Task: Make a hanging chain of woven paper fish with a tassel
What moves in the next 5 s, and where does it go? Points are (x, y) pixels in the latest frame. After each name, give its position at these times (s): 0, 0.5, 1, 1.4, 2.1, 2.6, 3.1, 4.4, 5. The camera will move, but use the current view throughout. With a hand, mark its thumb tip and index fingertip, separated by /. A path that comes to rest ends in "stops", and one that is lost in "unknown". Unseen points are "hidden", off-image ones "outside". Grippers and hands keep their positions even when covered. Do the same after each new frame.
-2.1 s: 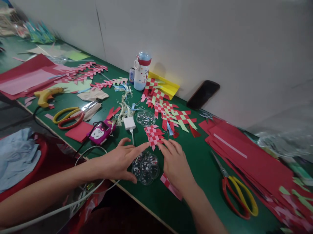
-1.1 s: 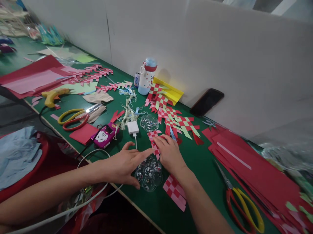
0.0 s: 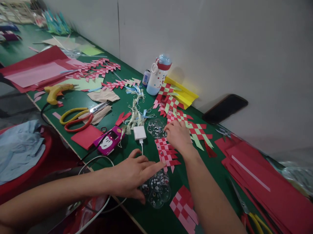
left hand: (145, 203)/(166, 164) (145, 202)/(165, 163) (144, 202)/(163, 161) (145, 202)/(165, 162) (146, 201)/(164, 163) (143, 201)/(160, 158) (142, 194)/(159, 155) (145, 192)/(161, 158) (145, 192)/(161, 157)
right hand: (168, 129)/(164, 130) (164, 128)/(163, 130) (166, 128)/(165, 130) (163, 129)/(158, 131) (153, 130)/(151, 131) (169, 139)/(168, 141) (163, 178)/(151, 170) (165, 181)/(153, 175) (159, 177)/(151, 169)

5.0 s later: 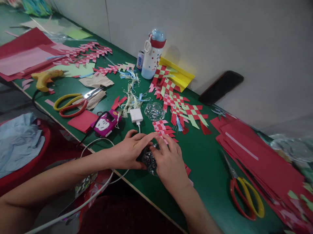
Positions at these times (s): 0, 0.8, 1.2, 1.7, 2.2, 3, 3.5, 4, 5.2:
clear plastic dish of googly eyes: (150, 160) (149, 159) (150, 161) (153, 159) (151, 161) (126, 80) (115, 93) stops
small googly eye: hidden hidden hidden hidden hidden (219, 188) (230, 218) (228, 233) outside
left hand: (145, 165)/(158, 133) (145, 167)/(158, 132) (146, 168)/(159, 133) (146, 167)/(160, 133) (146, 167)/(158, 133) (122, 88)/(103, 52) (111, 86)/(98, 64) outside/(158, 229) outside
right hand: (157, 153)/(150, 147) (149, 146)/(145, 147) (151, 147)/(148, 146) (156, 147)/(153, 148) (152, 146)/(150, 148) (225, 193)/(215, 190) (237, 226)/(227, 222) outside outside

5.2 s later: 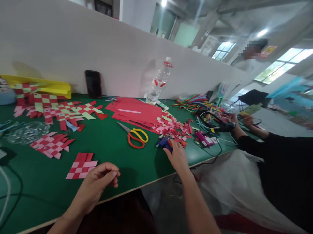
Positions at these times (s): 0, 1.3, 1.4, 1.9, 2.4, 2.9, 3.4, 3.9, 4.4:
blue hot glue gun: (165, 144) (164, 148) (165, 150) (156, 158) (155, 159) (155, 160) (156, 161) (156, 161) (171, 147)
small googly eye: (118, 172) (123, 158) (125, 156) (128, 152) (126, 153) (125, 154) (125, 154) (125, 154) (120, 154)
left hand: (118, 170)/(117, 171) (121, 157)/(122, 158) (123, 155)/(124, 156) (127, 151)/(127, 150) (126, 152)/(124, 154) (125, 153)/(123, 154) (125, 154)/(123, 154) (125, 153)/(124, 155) (120, 153)/(118, 154)
right hand: (166, 147)/(169, 140) (166, 146)/(161, 148) (166, 148)/(159, 153) (157, 160)/(151, 162) (156, 163)/(148, 164) (155, 166)/(148, 173) (155, 166)/(151, 162) (155, 167)/(152, 173) (165, 150)/(161, 150)

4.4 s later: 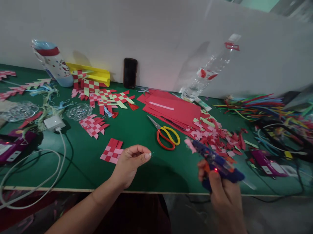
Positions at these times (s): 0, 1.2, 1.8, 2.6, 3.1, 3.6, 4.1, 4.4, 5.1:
blue hot glue gun: (218, 166) (201, 153) stops
small googly eye: (151, 155) (114, 173) (114, 161) hidden hidden hidden hidden hidden (101, 151)
left hand: (151, 154)/(148, 154) (110, 173)/(117, 173) (109, 182)/(116, 178) (88, 174)/(99, 166) (89, 175)/(99, 168) (102, 174)/(100, 166) (92, 161)/(102, 153) (97, 161)/(101, 162) (92, 155)/(92, 148)
right hand: (209, 168)/(200, 164) (122, 172)/(111, 174) (115, 161)/(111, 163) (97, 153)/(98, 156) (98, 154)/(97, 156) (129, 149)/(124, 144) (178, 170)/(175, 163) (216, 165)/(217, 158) (206, 166)/(208, 156)

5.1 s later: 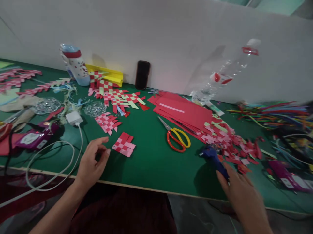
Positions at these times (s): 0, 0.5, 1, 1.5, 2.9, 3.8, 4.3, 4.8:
red and pink woven paper fish with square ends: (124, 144) (124, 144) (125, 144) (128, 145) (161, 137) (161, 138) stops
scissors with red and yellow handles: (175, 135) (175, 135) (172, 133) (173, 132) (176, 127) (174, 127) stops
small googly eye: (115, 147) (115, 147) hidden hidden (152, 130) (151, 133) (151, 133) hidden
left hand: (108, 150)/(108, 143) (111, 151)/(109, 141) (121, 146)/(118, 136) (122, 146)/(120, 140) (145, 120)/(147, 124) (145, 123)/(144, 134) (146, 123)/(145, 136) (152, 132)/(151, 125)
right hand: (220, 173)/(222, 162) (222, 174)/(222, 164) (175, 143)/(176, 133) (172, 134)/(177, 128) (168, 126)/(170, 119) (166, 125)/(169, 118) stops

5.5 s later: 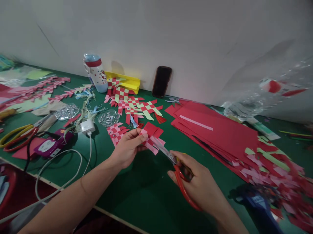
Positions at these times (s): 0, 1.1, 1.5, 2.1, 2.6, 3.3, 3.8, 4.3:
left hand: (148, 134)/(145, 136) (151, 138)/(150, 140) (152, 137)/(151, 139) (152, 138)/(151, 139) (152, 137)/(152, 140) (151, 137)/(150, 139) stops
right hand: (169, 171)/(169, 154) (170, 168)/(170, 152) stops

